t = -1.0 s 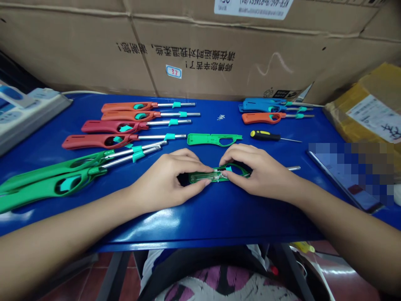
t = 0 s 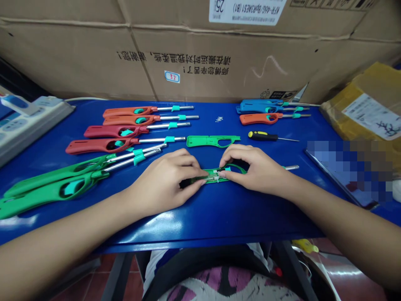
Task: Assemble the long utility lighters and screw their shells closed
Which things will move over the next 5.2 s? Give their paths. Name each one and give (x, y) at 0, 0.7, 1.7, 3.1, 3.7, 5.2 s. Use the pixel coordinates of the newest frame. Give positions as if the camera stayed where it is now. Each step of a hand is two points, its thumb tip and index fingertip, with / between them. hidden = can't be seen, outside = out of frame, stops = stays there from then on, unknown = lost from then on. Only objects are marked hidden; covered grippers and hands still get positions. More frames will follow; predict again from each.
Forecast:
green utility lighter body with metal nozzle: (219, 175) (220, 171) (221, 168) stops
left hand: (204, 181)/(211, 178) (197, 178)/(204, 173) (196, 181)/(219, 174) (194, 181)/(220, 173) (192, 179)/(219, 173) (190, 177)/(216, 172)
right hand: (222, 173)/(222, 170) (235, 166)/(233, 164) (235, 171)/(230, 175) (236, 169)/(233, 177) (240, 167)/(239, 168) (242, 166)/(241, 176)

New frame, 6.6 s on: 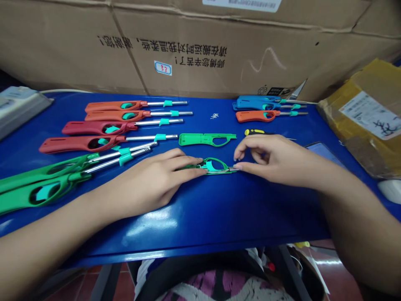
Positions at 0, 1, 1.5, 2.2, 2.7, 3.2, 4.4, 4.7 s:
right hand: (235, 167)/(236, 163) (241, 172)/(240, 172) (239, 168)/(242, 173) (238, 168)/(240, 174) (230, 169)/(240, 170) (225, 176)/(229, 168) (226, 172)/(226, 173) (227, 172)/(224, 173)

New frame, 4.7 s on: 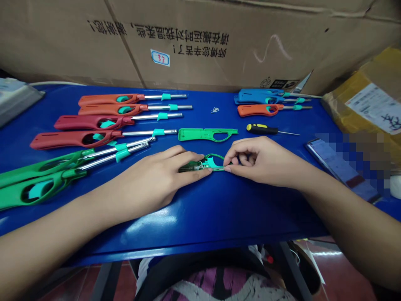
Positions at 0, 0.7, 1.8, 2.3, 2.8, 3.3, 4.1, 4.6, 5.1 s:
right hand: (228, 168)/(226, 169) (227, 167)/(228, 169) (227, 169)/(228, 175) (233, 146)/(224, 142) (226, 168)/(224, 172) (227, 169)/(225, 173) (237, 169)/(233, 172) (237, 170)/(234, 173) (232, 172)/(233, 172)

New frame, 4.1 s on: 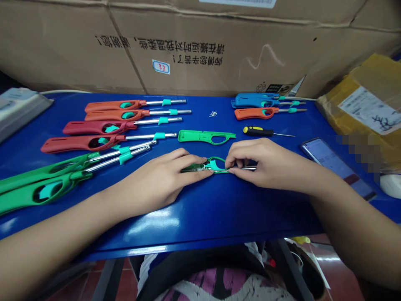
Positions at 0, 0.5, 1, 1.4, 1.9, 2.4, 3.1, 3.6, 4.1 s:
green utility lighter body with metal nozzle: (217, 166) (217, 166) (217, 167) (217, 166) (216, 167) (217, 167) (217, 168) (216, 169) (212, 173)
green lighter shell half: (206, 136) (206, 136) (206, 136) (206, 136) (206, 136) (206, 136) (212, 141) (207, 152) (203, 167)
left hand: (186, 178)/(214, 172) (185, 178)/(215, 173) (185, 179)/(217, 174) (185, 178)/(216, 174) (187, 178)/(214, 173) (189, 177)/(213, 171) (194, 167)/(207, 152) (189, 163)/(198, 146) (185, 175)/(195, 163)
right hand: (234, 169)/(230, 172) (234, 170)/(231, 173) (230, 172)/(230, 172) (230, 170)/(231, 170) (228, 173)/(227, 170) (229, 169)/(226, 167) (228, 150)/(229, 150) (225, 145)/(223, 140) (222, 173)/(213, 161)

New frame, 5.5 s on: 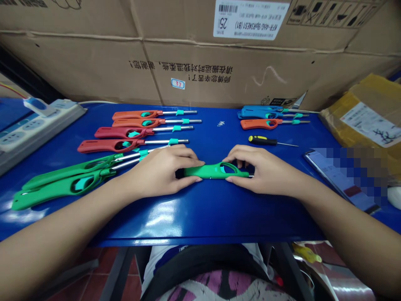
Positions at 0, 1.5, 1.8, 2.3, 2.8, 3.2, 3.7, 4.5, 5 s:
green utility lighter body with metal nozzle: (219, 176) (219, 169) (219, 168) (220, 166) (220, 172) (218, 168) (221, 171) stops
green lighter shell half: (213, 171) (214, 165) (214, 163) (214, 162) (213, 167) (211, 160) (224, 150) (226, 154) (226, 154)
left hand: (199, 178)/(206, 168) (200, 172)/(203, 166) (199, 171)/(201, 166) (200, 172)/(207, 158) (200, 176)/(207, 166) (203, 176)/(205, 160) (198, 181)/(206, 150) (204, 177)/(214, 165) (204, 177)/(214, 167)
right hand: (230, 179)/(223, 167) (228, 173)/(221, 167) (229, 171)/(225, 168) (230, 166)/(226, 162) (228, 172)/(233, 168) (232, 160)/(233, 160) (242, 149)/(243, 150) (245, 172)/(245, 171) (246, 172)/(244, 172)

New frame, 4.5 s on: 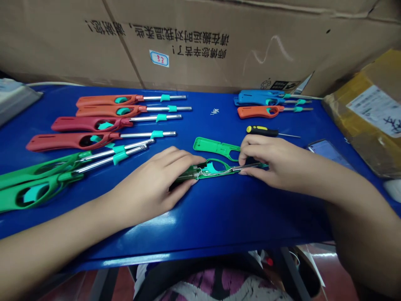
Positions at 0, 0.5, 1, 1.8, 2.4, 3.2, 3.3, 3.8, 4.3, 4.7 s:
left hand: (194, 179)/(207, 164) (195, 179)/(206, 165) (195, 178)/(205, 167) (195, 179)/(210, 175) stops
right hand: (243, 169)/(242, 168) (243, 169)/(242, 170) (242, 166)/(243, 174) (227, 170)/(227, 176) (229, 177)/(225, 182) (230, 186)/(222, 190) (229, 185)/(223, 192) (230, 187)/(219, 188) (231, 187)/(218, 183) (234, 198)/(218, 180)

